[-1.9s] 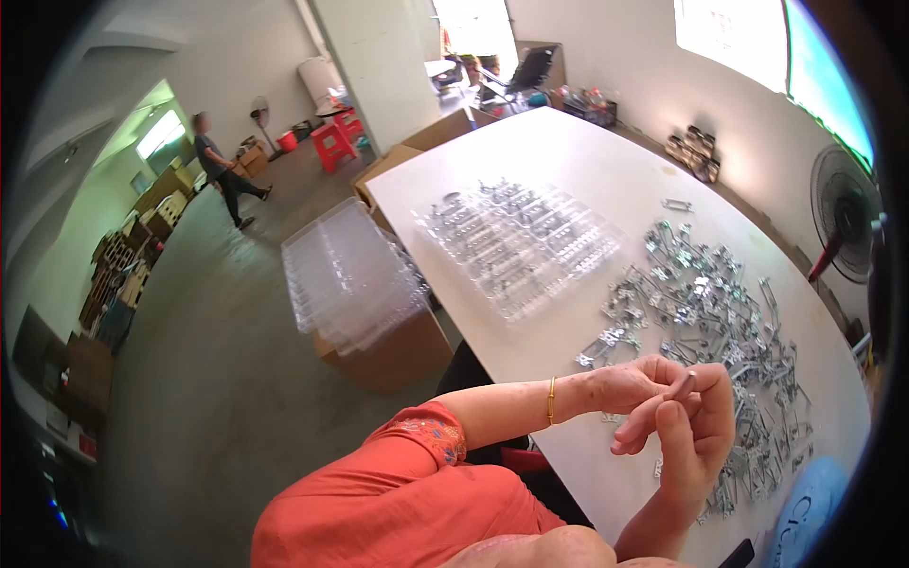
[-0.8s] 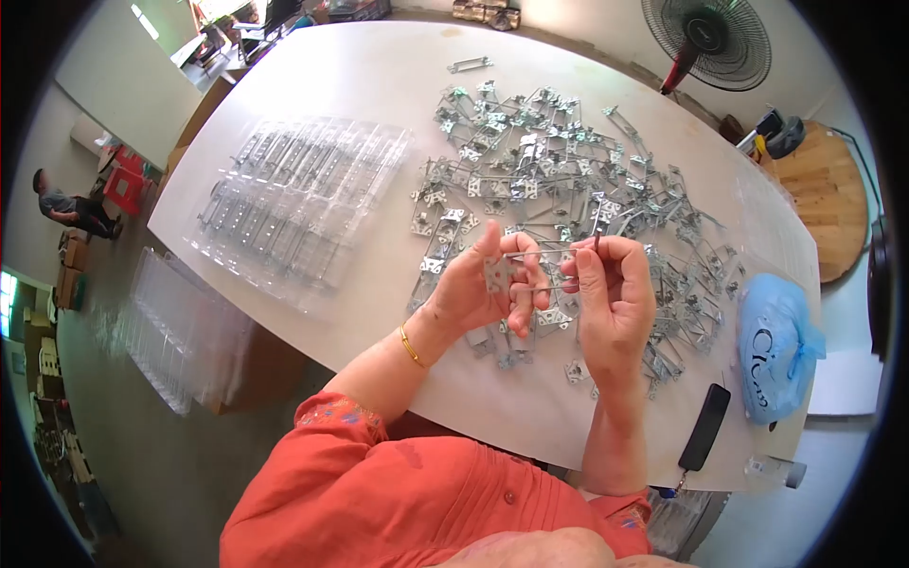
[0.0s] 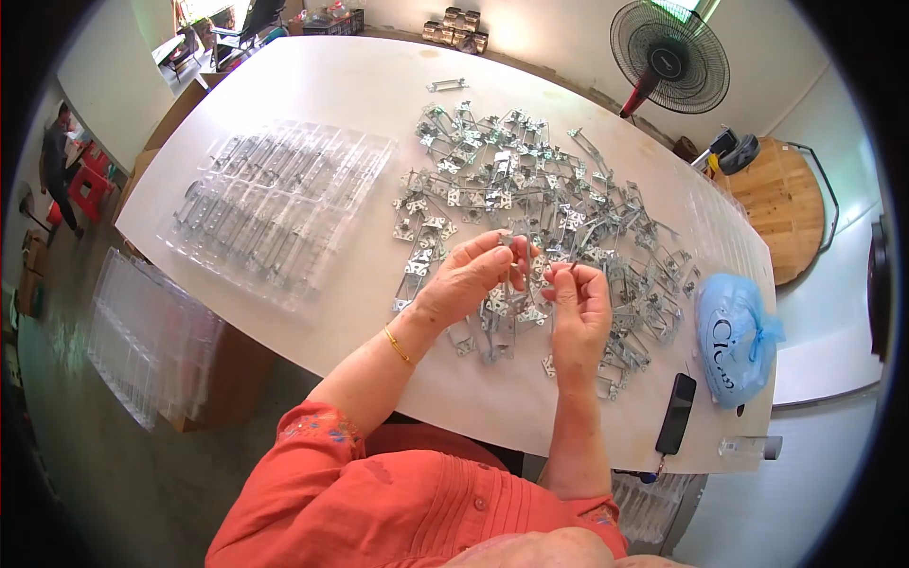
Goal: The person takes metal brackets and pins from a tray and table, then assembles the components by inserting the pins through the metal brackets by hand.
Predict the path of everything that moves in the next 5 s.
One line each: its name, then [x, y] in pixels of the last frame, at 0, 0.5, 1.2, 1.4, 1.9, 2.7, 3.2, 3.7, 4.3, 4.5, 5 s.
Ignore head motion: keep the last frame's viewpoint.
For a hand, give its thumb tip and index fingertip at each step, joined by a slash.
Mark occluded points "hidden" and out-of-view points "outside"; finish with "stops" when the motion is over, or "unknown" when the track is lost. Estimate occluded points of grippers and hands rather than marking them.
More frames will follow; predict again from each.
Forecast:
metal bracket with two thin rods: [528, 258] [519, 274] [519, 277] [521, 279] [533, 274] [543, 277] [544, 280] [536, 275] [513, 271] [505, 269] [486, 266]
short steel pin tool: [570, 266] [551, 249] [553, 253] [554, 256] [549, 269] hidden hidden hidden hidden hidden hidden
left hand: [507, 247]/[527, 234] [513, 255]/[536, 271] [516, 261]/[538, 268] [518, 263]/[537, 268] [531, 290]/[537, 277] [543, 308]/[538, 296] [545, 304]/[543, 296] [538, 290]/[538, 287] [537, 296]/[538, 289] [540, 295]/[538, 289] [472, 227]/[517, 248]
right hand: [568, 271]/[564, 270] [567, 266]/[567, 257] [564, 271]/[564, 266] [564, 272]/[566, 269] [555, 280]/[557, 262] [564, 274]/[565, 278] [576, 276]/[576, 284] [601, 367]/[615, 329] [623, 472]/[615, 459] [614, 474]/[615, 455] [631, 469]/[656, 464]

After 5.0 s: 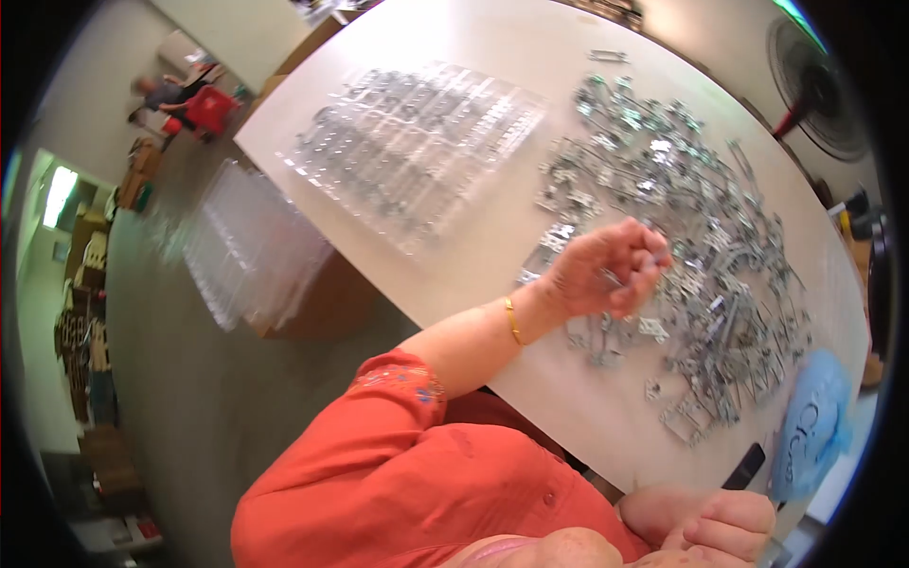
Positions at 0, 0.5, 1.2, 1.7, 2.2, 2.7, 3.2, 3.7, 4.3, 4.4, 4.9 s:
metal bracket with two thin rods: [629, 264] [629, 266] [638, 277] [654, 288] [660, 289] [678, 303] [682, 319] [677, 329] [654, 292] [653, 291] [656, 284]
short steel pin tool: hidden hidden [701, 284] [699, 291] [701, 299] [701, 291] hidden hidden [721, 294] [707, 289] [688, 278]
left hand: [625, 216]/[666, 255] [620, 215]/[667, 257] [627, 248]/[667, 282] [643, 275]/[673, 289] [645, 285]/[674, 291] [654, 308]/[676, 304] [662, 319]/[676, 319] [653, 331]/[664, 332] [652, 271]/[672, 302] [650, 267]/[674, 297] [651, 272]/[675, 278]
right hand: [687, 560]/[708, 562] [691, 558]/outside [703, 303]/[713, 285] [701, 310]/[711, 301] [702, 318]/[705, 291] [717, 302]/[692, 291] [711, 295]/[698, 307] [713, 297]/[707, 309] [742, 306]/[748, 305] [725, 306]/[734, 304] [694, 300]/[702, 303]

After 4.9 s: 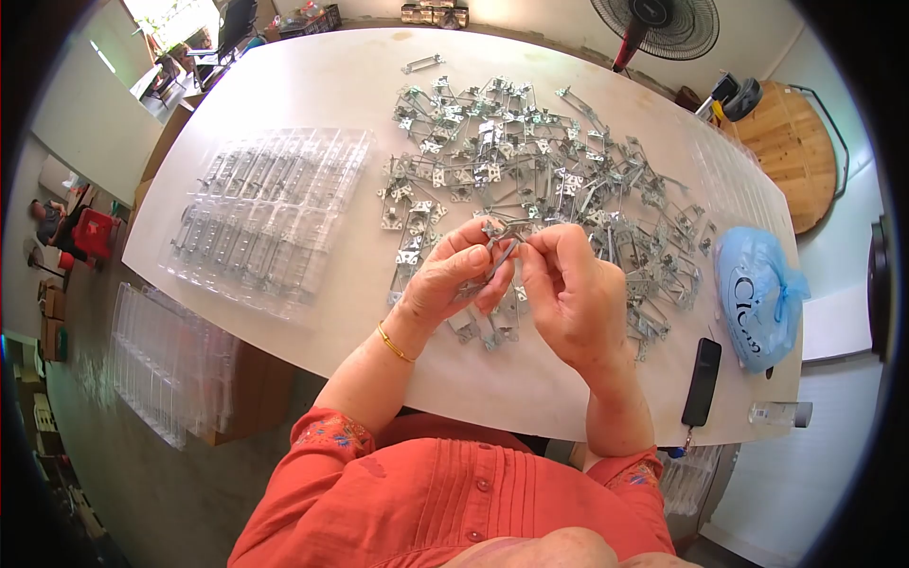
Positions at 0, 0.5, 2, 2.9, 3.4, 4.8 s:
metal bracket with two thin rods: [493, 256] [506, 247] [554, 224] [555, 244] [551, 253] [517, 254]
short steel pin tool: [517, 237] [526, 248] [600, 191] [613, 185] [607, 188] [553, 190]
left hand: [480, 248]/[512, 242] [494, 257]/[513, 242] [489, 237]/[516, 233] [495, 244]/[507, 252] [491, 263]/[515, 256] [485, 267]/[506, 271]
right hand: [533, 253]/[540, 253] [539, 270]/[541, 268] [608, 212]/[608, 209] [617, 209]/[614, 205] [614, 207]/[609, 207] [561, 208]/[558, 209]

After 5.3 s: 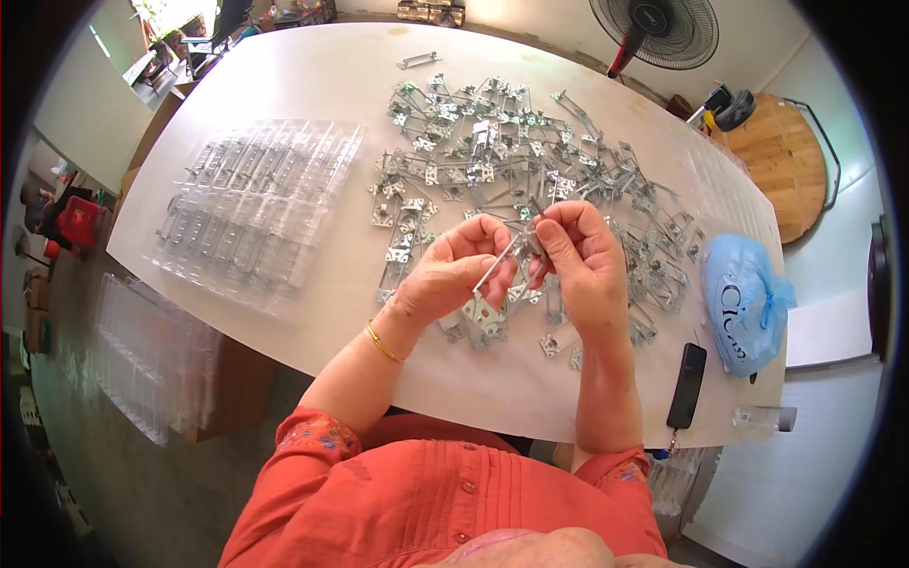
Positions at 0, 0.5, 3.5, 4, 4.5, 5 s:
metal bracket with two thin rods: [504, 275] [482, 284] hidden hidden [474, 292] [410, 223]
short steel pin tool: [537, 207] [504, 227] hidden hidden hidden [473, 274]
right hand: [549, 222]/[546, 221] [519, 243]/[518, 239] unknown

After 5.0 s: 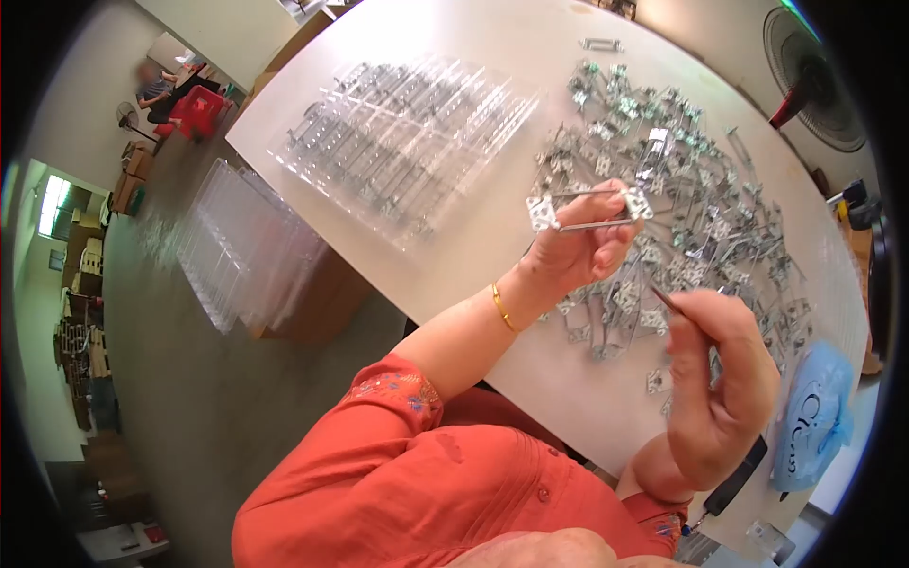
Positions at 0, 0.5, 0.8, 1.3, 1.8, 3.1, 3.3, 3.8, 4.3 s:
metal bracket with two thin rods: [588, 209] [618, 256] [620, 272] [640, 249] [676, 287] [680, 267] [692, 278] [506, 99] [473, 100]
short steel pin tool: [663, 297] [607, 319] [578, 329] [602, 301] [724, 230] [762, 298] [784, 323] [826, 380] [819, 374]
left hand: [614, 193]/[625, 199] [652, 247]/[650, 244] [657, 273]/[649, 271] [652, 273]/[658, 282] [654, 281]/[653, 291] [667, 270]/[668, 274] [680, 278]/[677, 280] [488, 114]/[480, 119] [450, 105]/[443, 109]
right hand: [685, 325]/[688, 302] [625, 345]/[621, 331] [617, 333]/[612, 325] [642, 312]/[638, 294] [731, 253]/[734, 248] [771, 315]/[772, 302] [795, 341]/[797, 332] [830, 394]/[840, 388] [830, 384]/[834, 377]

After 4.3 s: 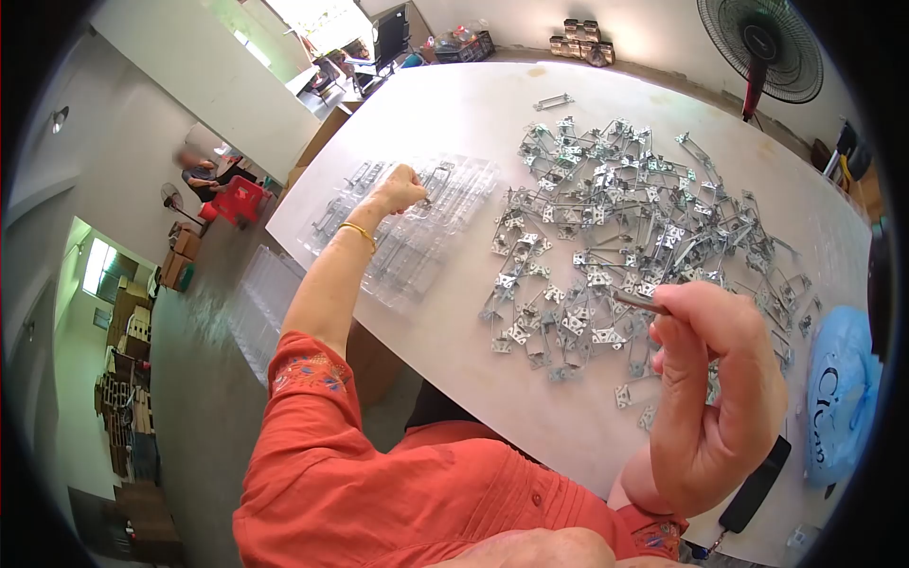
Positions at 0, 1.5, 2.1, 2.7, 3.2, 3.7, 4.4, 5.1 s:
short steel pin tool: [639, 302] [518, 406] [523, 416] [623, 364] [689, 318] [684, 320] [676, 307] [690, 298]
left hand: [421, 192]/[416, 197] [559, 314]/[540, 315] [567, 354]/[549, 355] [531, 325]/[518, 327] [537, 314]/[528, 312] [536, 316]/[525, 315] [538, 310]/[530, 306] [578, 280]/[582, 258]
right hand: [680, 311]/[671, 299] [586, 412]/[578, 389] [554, 430]/[555, 411] [681, 372]/[667, 353] [724, 337]/[722, 323] [718, 341]/[721, 327] [716, 331]/[718, 315] [724, 312]/[726, 305]

